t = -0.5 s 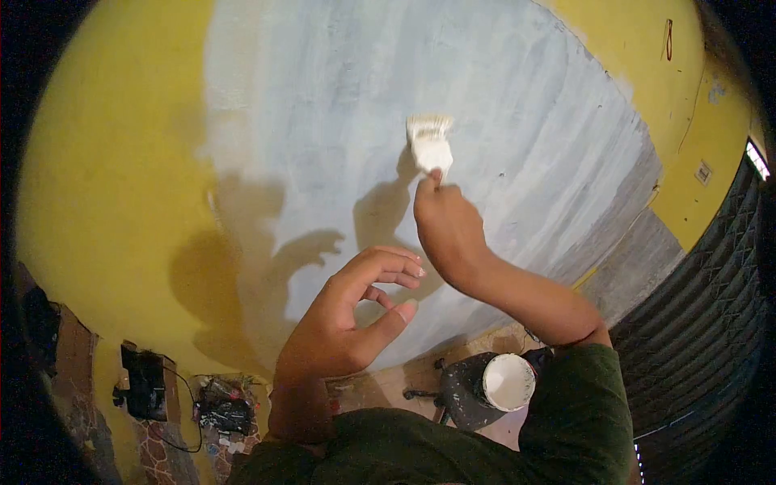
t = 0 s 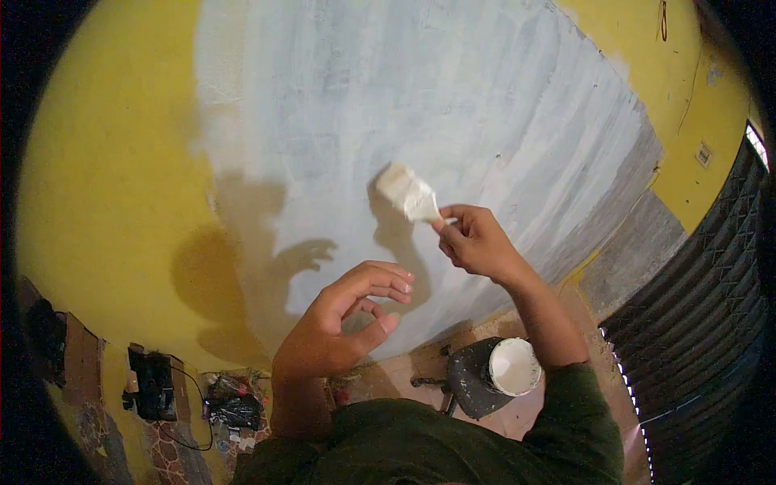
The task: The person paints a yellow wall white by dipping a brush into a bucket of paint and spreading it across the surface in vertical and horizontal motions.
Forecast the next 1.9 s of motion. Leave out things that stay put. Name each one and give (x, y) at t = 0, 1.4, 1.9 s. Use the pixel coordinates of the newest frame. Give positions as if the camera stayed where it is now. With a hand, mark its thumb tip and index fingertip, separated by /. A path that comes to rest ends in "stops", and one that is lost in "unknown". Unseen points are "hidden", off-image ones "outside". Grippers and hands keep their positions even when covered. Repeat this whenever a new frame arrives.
paintbrush coated in white paint: (415, 198) (375, 202) (373, 158)
left hand: (395, 320)/(405, 290) (407, 360)/(419, 337) (410, 363)/(419, 336)
right hand: (432, 229)/(432, 233) (370, 223)/(364, 249) (390, 163)/(386, 175)

